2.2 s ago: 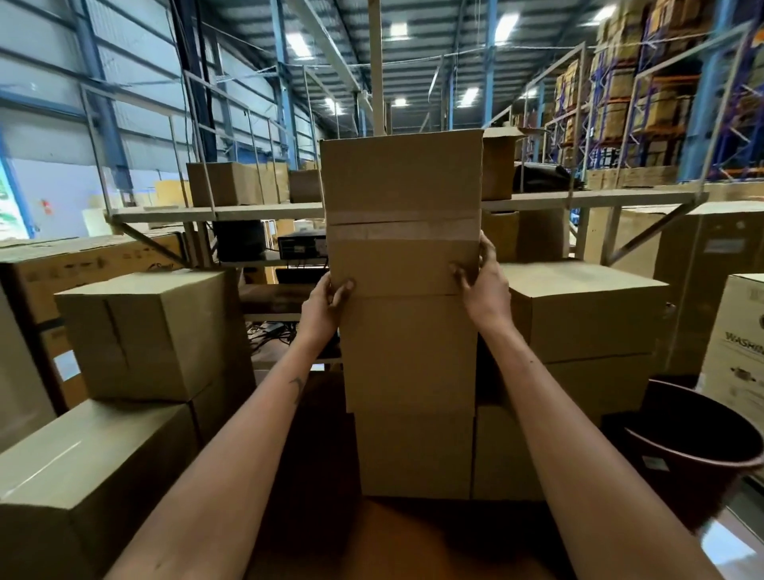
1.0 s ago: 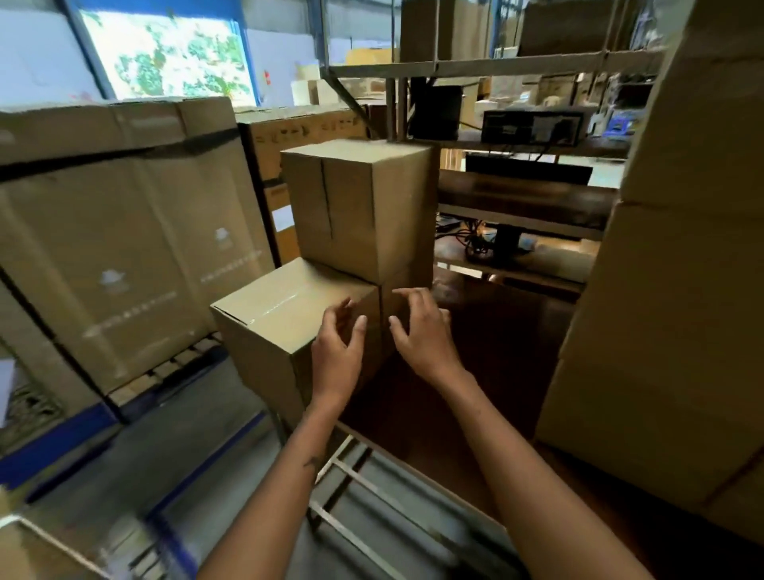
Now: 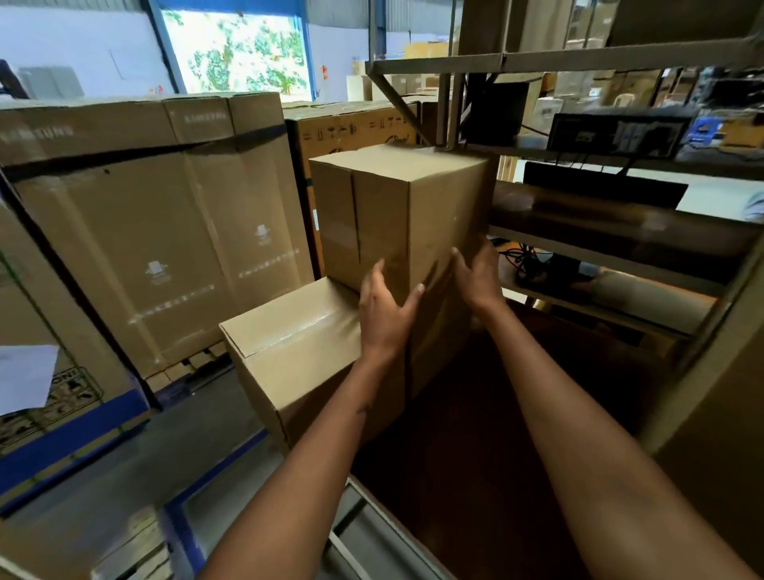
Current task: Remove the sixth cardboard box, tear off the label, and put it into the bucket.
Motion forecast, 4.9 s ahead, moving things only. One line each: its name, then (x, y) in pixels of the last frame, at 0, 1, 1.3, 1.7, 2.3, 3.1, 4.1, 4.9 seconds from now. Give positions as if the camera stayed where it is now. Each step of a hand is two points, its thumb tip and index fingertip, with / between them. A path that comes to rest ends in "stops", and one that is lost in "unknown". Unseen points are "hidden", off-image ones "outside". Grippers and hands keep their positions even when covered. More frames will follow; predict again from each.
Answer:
brown cardboard box: (400, 221) (421, 236) (449, 245) (471, 319) outside outside hidden outside
left hand: (420, 281)/(379, 256) (410, 265)/(376, 262) (404, 288)/(375, 262) (396, 388)/(367, 344) outside outside outside outside
right hand: (452, 246)/(478, 237) (452, 265)/(497, 224) (470, 284)/(528, 236) (503, 389)/(591, 331) outside outside unknown

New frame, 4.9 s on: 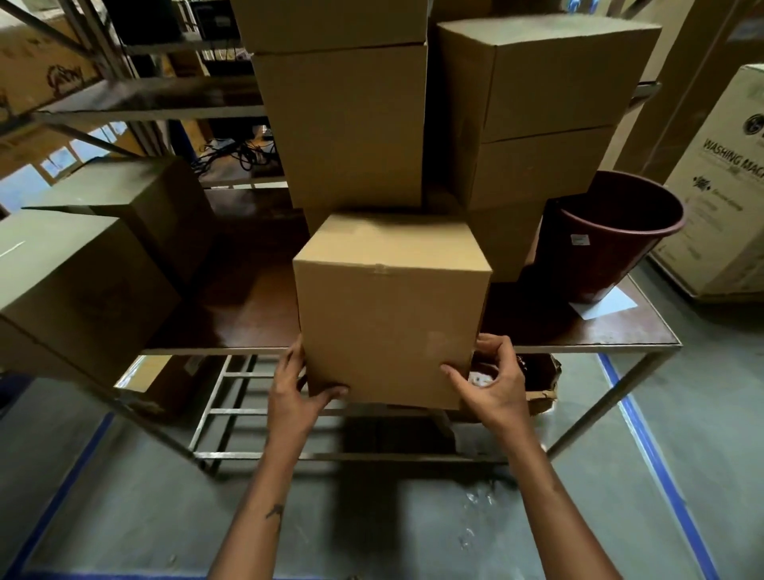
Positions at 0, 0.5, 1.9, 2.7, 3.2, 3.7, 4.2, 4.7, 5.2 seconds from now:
brown cardboard box: (390, 311) (398, 306) (414, 303) (400, 309) (402, 306) (418, 291) (407, 289) (390, 299) (390, 300)
left hand: (347, 388)/(312, 336) (346, 359)/(323, 338) (335, 374)/(319, 362) (368, 340)/(324, 283) (370, 334)/(340, 286) (355, 349)/(325, 324) (343, 319)/(321, 261) (335, 330)/(320, 285) (336, 330)/(312, 289)
right hand: (444, 367)/(474, 335) (458, 368)/(481, 334) (398, 338)/(403, 288) (422, 327)/(459, 284) (444, 333)/(483, 281) (401, 312)/(426, 236) (376, 313)/(367, 257) (432, 319)/(444, 276) (438, 322)/(462, 282)

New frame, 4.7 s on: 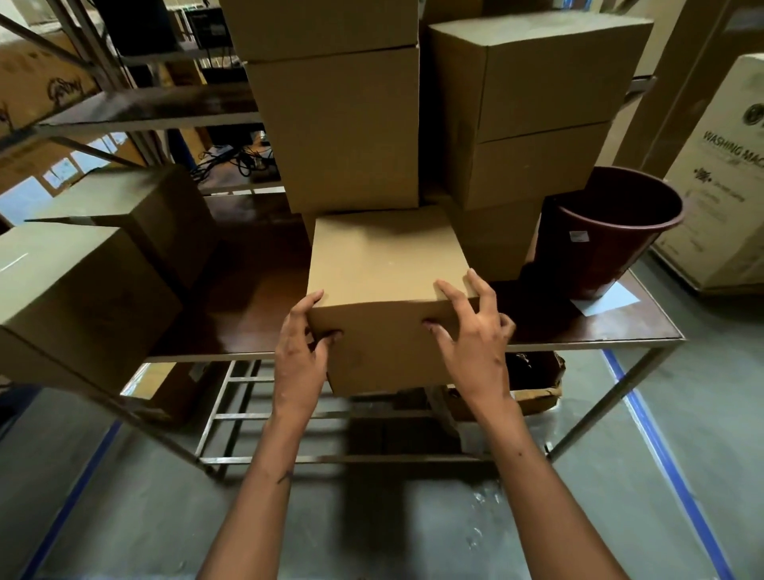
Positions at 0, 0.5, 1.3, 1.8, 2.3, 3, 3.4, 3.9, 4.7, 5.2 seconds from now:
brown cardboard box: (389, 301) (388, 303) (420, 302) (401, 312) (399, 314) (368, 283) (386, 311) (388, 314) (391, 296) (391, 296)
small barcode label: hidden hidden hidden hidden hidden hidden hidden (399, 253) (399, 253) (406, 277)
left hand: (335, 333)/(319, 289) (336, 334)/(311, 294) (364, 382)/(329, 365) (357, 361)/(302, 320) (350, 356)/(330, 312) (323, 388)/(290, 347) (340, 397)/(294, 360) (352, 397)/(312, 361) (357, 333)/(317, 311) (399, 269)/(397, 276)
right hand: (431, 320)/(442, 277) (437, 324)/(460, 282) (374, 337)/(358, 279) (383, 332)/(392, 299) (458, 318)/(493, 299) (420, 313)/(471, 281) (450, 365)/(483, 326) (442, 378)/(471, 350) (466, 312)/(491, 289) (422, 280)/(446, 282)

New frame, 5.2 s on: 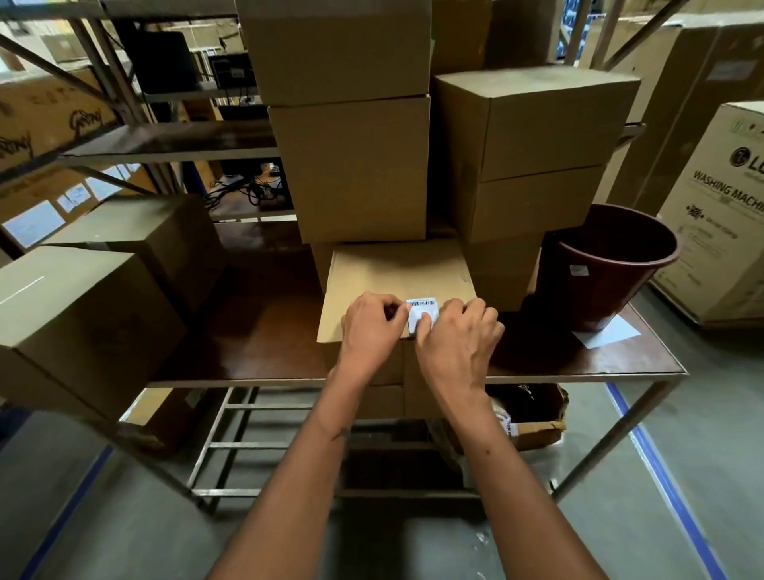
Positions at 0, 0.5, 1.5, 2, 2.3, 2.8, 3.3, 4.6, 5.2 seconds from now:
small barcode label: (421, 312) (419, 316) (441, 331) (430, 323) (429, 346) (428, 354) (419, 318) (692, 189) hidden
left hand: (406, 300)/(404, 306) (405, 298)/(393, 307) (426, 302)/(415, 297) (414, 344)/(425, 301) (414, 344)/(424, 307) (415, 343)/(424, 308) (433, 313)/(433, 300) (625, 223)/(617, 228) (607, 222)/(602, 218)
right hand: (429, 310)/(452, 313) (424, 301)/(458, 306) (432, 310)/(433, 312) (437, 308)/(439, 303) (443, 340)/(441, 327) (454, 348)/(454, 338) (453, 311)/(460, 306) (642, 232)/(650, 236) (633, 233)/(634, 236)

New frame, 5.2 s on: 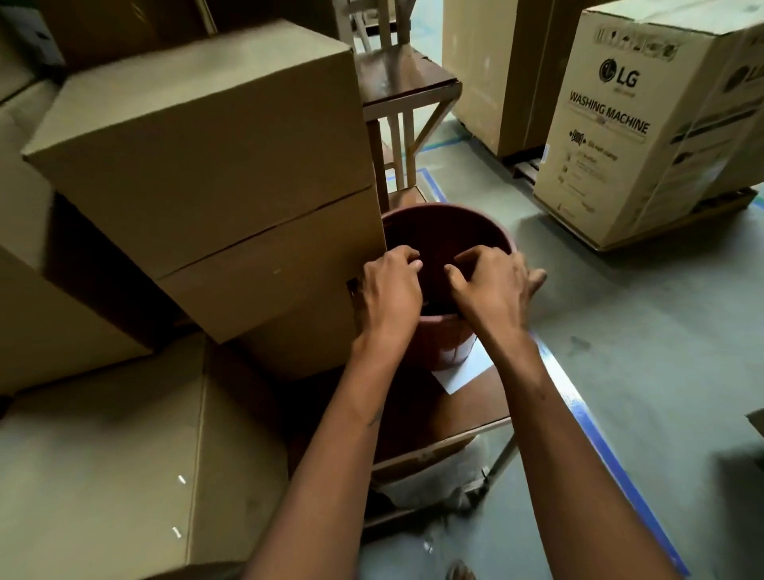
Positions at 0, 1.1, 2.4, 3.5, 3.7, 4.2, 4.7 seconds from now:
brown cardboard box: (137, 472) (137, 472) (111, 520) outside outside outside outside
left hand: (411, 255)/(410, 244) (57, 579)/(74, 523) outside outside outside outside outside
right hand: (454, 256)/(461, 254) (96, 574)/(108, 518) outside/(94, 541) outside outside outside outside

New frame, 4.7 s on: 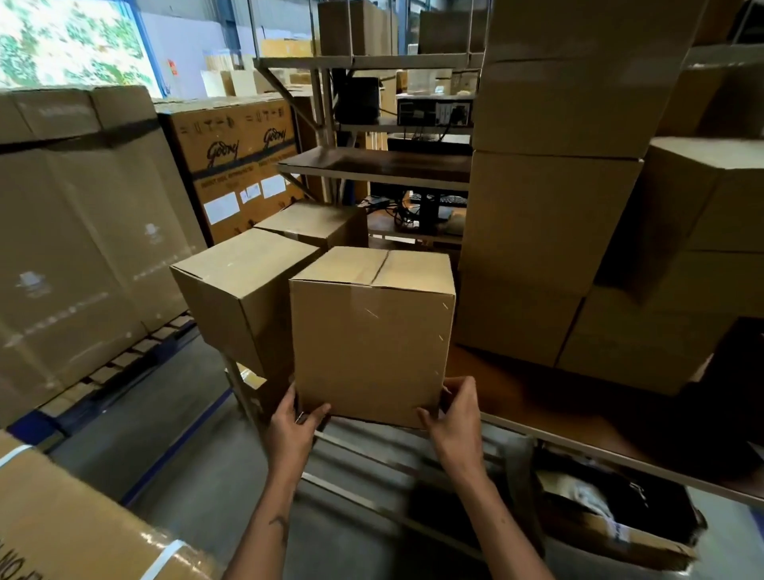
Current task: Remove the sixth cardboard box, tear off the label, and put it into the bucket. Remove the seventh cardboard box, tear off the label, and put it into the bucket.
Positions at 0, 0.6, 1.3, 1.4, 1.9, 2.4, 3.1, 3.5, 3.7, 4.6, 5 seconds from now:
brown cardboard box: (372, 335) (373, 320) (401, 277) (405, 274) (414, 261) (414, 257) (421, 255) stops
brown cardboard box: (242, 293) (242, 293) (242, 293) (242, 293) (242, 293) (242, 293) (242, 293) (242, 293) (257, 291) (291, 298) (362, 319)
left hand: (333, 402)/(305, 378) (346, 375)/(320, 365) (380, 318)/(348, 313) (382, 318)/(352, 309) (393, 309)/(363, 297) (396, 310)/(362, 292) (328, 311)/(320, 303) (264, 302)/(256, 311) (249, 288)/(221, 302) (265, 319)/(247, 321) (324, 375)/(296, 363)
right hand: (419, 408)/(442, 381) (419, 380)/(437, 366) (434, 340)/(449, 337) (438, 339)/(454, 335) (447, 327)/(460, 332) (451, 326)/(464, 332) (351, 305)/(350, 302) (311, 278)/(326, 272) (305, 253)/(326, 247) (346, 293)/(361, 289) (423, 362)/(440, 347)

